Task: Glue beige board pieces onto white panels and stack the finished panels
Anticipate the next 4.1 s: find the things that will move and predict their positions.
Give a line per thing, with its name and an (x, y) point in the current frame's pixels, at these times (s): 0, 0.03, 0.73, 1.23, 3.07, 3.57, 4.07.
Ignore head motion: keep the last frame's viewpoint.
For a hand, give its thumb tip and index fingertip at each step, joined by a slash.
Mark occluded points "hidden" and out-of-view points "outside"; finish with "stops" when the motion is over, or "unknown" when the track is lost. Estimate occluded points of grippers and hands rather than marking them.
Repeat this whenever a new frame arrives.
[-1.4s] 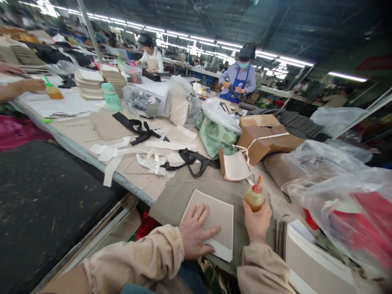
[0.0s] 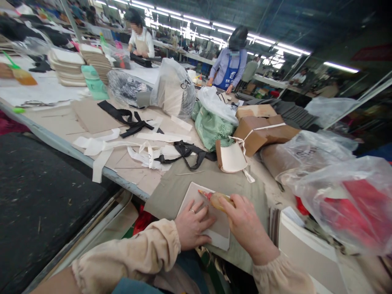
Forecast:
glue bottle with red nozzle: (220, 201) (222, 202) (244, 216) (216, 203) (251, 190) stops
short white strip: (181, 123) (181, 123) (181, 123) (181, 123) (181, 123) (187, 125) (193, 125)
left hand: (212, 243)/(216, 218) (212, 243)/(216, 218) (211, 242)/(216, 218) (211, 243)/(216, 218) (201, 202)/(205, 195) (185, 130)/(188, 132) (200, 121)/(200, 117)
right hand: (229, 209)/(218, 201) (232, 211)/(221, 202) (257, 226)/(246, 213) (229, 211)/(219, 201) unknown

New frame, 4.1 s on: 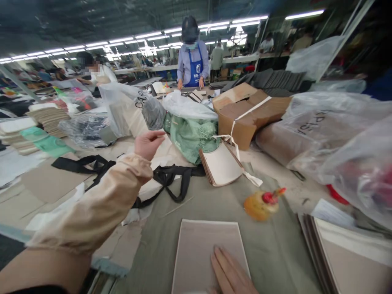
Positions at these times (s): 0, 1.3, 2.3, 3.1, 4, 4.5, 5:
short white strip: (163, 145) (208, 259) (207, 241) stops
left hand: (164, 141)/(164, 134) (186, 257)/(181, 250) outside/(221, 264) outside/(235, 277) outside/(227, 277) outside/(225, 271) outside/(226, 273)
right hand: (216, 282)/(209, 258) (234, 258)/(238, 261) (233, 246)/(238, 230) (184, 287)/(184, 244) (215, 290)/(217, 252) (224, 289)/(223, 249) outside/(222, 250)

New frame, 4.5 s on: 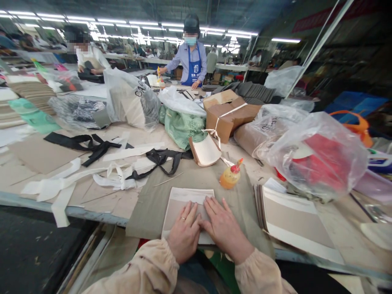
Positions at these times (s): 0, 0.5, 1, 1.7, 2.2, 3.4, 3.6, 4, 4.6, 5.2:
left hand: (197, 229)/(202, 216) (196, 229)/(203, 217) (198, 228)/(203, 220) (198, 228)/(204, 219) (198, 229)/(204, 219) (202, 236)/(206, 220) (202, 236)/(207, 220) (201, 236)/(205, 221) (201, 232)/(207, 218) (199, 232)/(207, 218)
right hand: (200, 221)/(202, 202) (199, 224)/(202, 203) (200, 214)/(201, 197) (201, 212)/(200, 198) (199, 210)/(197, 197) (179, 212)/(176, 197) (178, 213)/(176, 197) (175, 213)/(173, 194) (171, 216)/(169, 197) (169, 217)/(171, 194)

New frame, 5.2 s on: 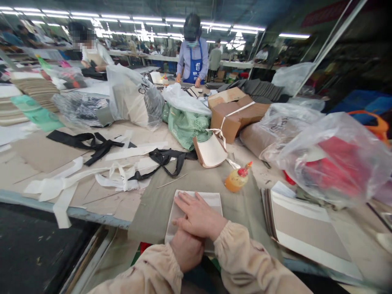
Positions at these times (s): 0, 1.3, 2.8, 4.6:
white panel with beige board: (195, 220) (213, 229) (298, 212) hidden
short white strip: (198, 198) (212, 201) hidden hidden
left hand: (205, 239)/(213, 224) (193, 201)/(194, 196) (173, 193)/(177, 189) (108, 235)/(120, 225)
right hand: (174, 224)/(176, 198) (249, 216)/(242, 203) (229, 200)/(227, 183) (178, 234)/(179, 210)

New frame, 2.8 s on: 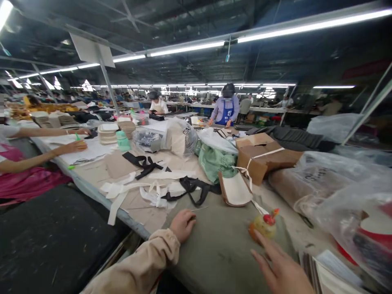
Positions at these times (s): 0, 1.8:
left hand: (195, 220)/(198, 217) (143, 237)/(151, 233)
right hand: (250, 243)/(249, 224) (192, 267)/(196, 241)

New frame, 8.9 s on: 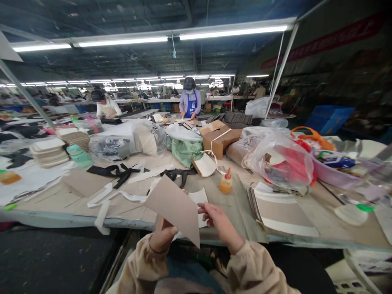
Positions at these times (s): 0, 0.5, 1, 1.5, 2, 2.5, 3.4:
beige board piece: (175, 207) (192, 201) (195, 205) (198, 206) (200, 201) (196, 208) (203, 204)
left hand: (177, 226)/(182, 201) (195, 219)/(195, 212) (188, 215)/(190, 212) (180, 213)/(179, 206) (183, 210)/(182, 204) (189, 215)/(188, 209) (187, 206)/(187, 210)
right hand: (204, 204)/(196, 206) (211, 198)/(212, 201) (210, 196)/(212, 199) (214, 195)/(212, 197) (215, 188)/(216, 191) (211, 198)/(210, 202) (219, 198)/(217, 200)

